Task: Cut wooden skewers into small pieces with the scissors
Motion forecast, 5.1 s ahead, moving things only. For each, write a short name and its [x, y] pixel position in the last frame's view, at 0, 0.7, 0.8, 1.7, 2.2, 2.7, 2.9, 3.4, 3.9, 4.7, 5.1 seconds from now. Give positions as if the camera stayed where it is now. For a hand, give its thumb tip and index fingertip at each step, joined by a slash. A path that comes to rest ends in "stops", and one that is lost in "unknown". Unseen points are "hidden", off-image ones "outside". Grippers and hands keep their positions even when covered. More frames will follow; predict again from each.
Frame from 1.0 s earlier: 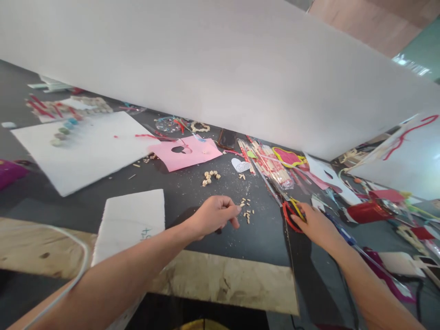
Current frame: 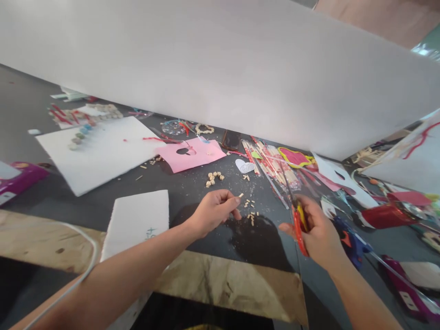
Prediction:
scissors with red and yellow handles: [295, 211] [260, 220] [260, 220] [258, 221] [258, 221] [259, 222] [259, 222] [260, 222] [258, 221] [259, 226] [258, 222]
wooden skewer: [238, 198] [238, 198] [239, 199] [244, 205] stops
left hand: [240, 197]/[235, 208] [240, 197]/[237, 206] [241, 200]/[238, 207] [244, 207]/[241, 214] [243, 204]/[242, 209] [244, 205]/[242, 213] [245, 206]/[242, 214] [247, 207]/[244, 210] [244, 207]/[240, 214] [249, 208]/[243, 216] [247, 207]/[240, 212]
right hand: [282, 222]/[290, 196] [255, 243]/[255, 209] [254, 245]/[254, 210] [252, 239]/[252, 209] [253, 235]/[252, 209] [251, 244]/[253, 210] [251, 239]/[252, 210] [253, 233]/[253, 212] [250, 239]/[252, 210] [253, 234]/[252, 214] [250, 234]/[252, 210]

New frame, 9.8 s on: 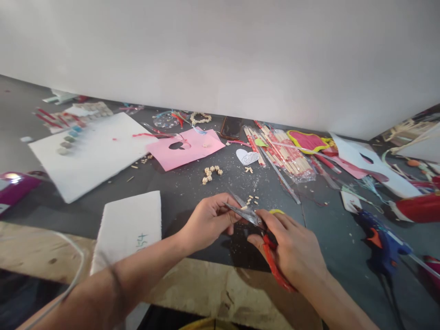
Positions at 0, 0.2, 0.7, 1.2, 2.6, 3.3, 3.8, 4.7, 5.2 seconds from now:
right hand: [253, 235]/[257, 212] [249, 241]/[255, 211] [249, 239]/[255, 211] [253, 236]/[256, 213] [251, 239]/[256, 212] [254, 239]/[257, 217] [248, 247]/[255, 211] [252, 238]/[254, 219] [249, 248]/[256, 210]

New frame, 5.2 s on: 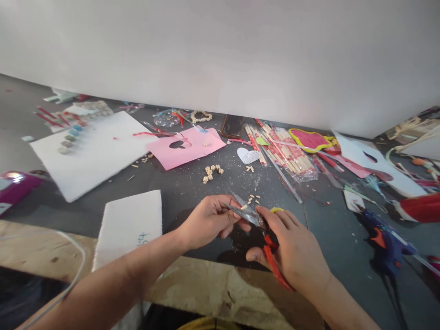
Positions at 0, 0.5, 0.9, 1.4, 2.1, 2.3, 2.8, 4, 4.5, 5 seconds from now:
scissors with red and yellow handles: [263, 227] [265, 232] [262, 228] [263, 232] [263, 228] [264, 229] [264, 230] [263, 230] [265, 234] [268, 236]
wooden skewer: [242, 208] [245, 210] [242, 210] [244, 213] [242, 210] [244, 213] [245, 214] [246, 214] stops
left hand: [244, 212]/[241, 218] [248, 214]/[244, 219] [246, 215]/[242, 220] [248, 217]/[244, 222] [245, 215]/[240, 219] [247, 220]/[242, 223] [247, 219]/[245, 222] [247, 219]/[242, 222] [251, 218]/[245, 223] [251, 219]/[246, 225]
right hand: [250, 248]/[257, 210] [255, 239]/[258, 215] [250, 246]/[256, 210] [251, 243]/[256, 217] [250, 246]/[256, 212] [250, 248]/[256, 211] [250, 244]/[256, 213] [248, 249]/[255, 213] [253, 241]/[257, 219] [254, 243]/[255, 222]

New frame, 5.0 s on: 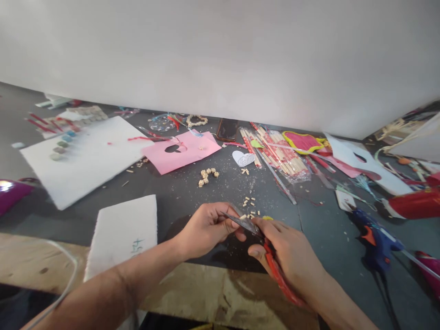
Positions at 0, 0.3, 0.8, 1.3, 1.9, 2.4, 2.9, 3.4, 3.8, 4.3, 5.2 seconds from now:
scissors with red and yellow handles: [261, 237] [260, 236] [260, 237] [258, 237] [262, 239] [266, 226] [285, 203] [304, 214] [305, 219] [307, 226] [307, 226]
wooden skewer: [242, 217] [240, 217] [238, 217] [236, 219] [239, 219] [233, 211] [223, 203] [213, 201] [212, 193] [213, 193] [220, 204]
left hand: [244, 221]/[240, 226] [243, 224]/[241, 228] [241, 226]/[239, 231] [241, 228]/[238, 231] [241, 223]/[239, 231] [239, 213]/[237, 220] [229, 198]/[227, 209] [224, 201]/[220, 213] [219, 189]/[224, 199] [220, 186]/[227, 202] [231, 204]/[232, 209]
right hand: [248, 245]/[249, 223] [243, 247]/[249, 221] [240, 251]/[247, 222] [242, 253]/[247, 224] [246, 250]/[248, 224] [253, 232]/[255, 211] [276, 205]/[289, 179] [312, 222]/[316, 202] [312, 227]/[312, 215] [243, 157]/[239, 153] [240, 163]/[238, 162]

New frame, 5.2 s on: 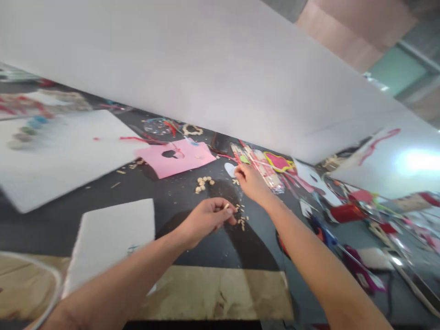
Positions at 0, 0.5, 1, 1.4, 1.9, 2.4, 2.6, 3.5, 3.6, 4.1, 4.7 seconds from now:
scissors with red and yellow handles: [280, 237] [280, 237] [280, 237] [280, 237] [280, 237] [280, 237] [284, 220] [306, 230] [304, 233] [341, 242] [288, 232]
wooden skewer: [225, 208] [228, 216] [228, 208] [234, 216] [241, 225] [238, 216] [237, 213] [232, 210] stops
left hand: [237, 207]/[235, 213] [240, 219]/[238, 218] [235, 208]/[238, 209] [241, 219]/[241, 219] [245, 229]/[238, 238] [240, 220]/[236, 230] [239, 217]/[235, 226] [235, 211]/[236, 209] [234, 211]/[235, 207] [235, 212]/[234, 214] [234, 209]/[232, 211]
right hand: [236, 175]/[234, 173] [281, 251]/[273, 246] [277, 250]/[270, 244] [262, 234]/[255, 229] [257, 236]/[252, 226] [279, 234]/[277, 230] [291, 236]/[293, 226] [308, 244]/[307, 234] [301, 246]/[304, 234] [331, 256]/[328, 247] [288, 248]/[297, 237]

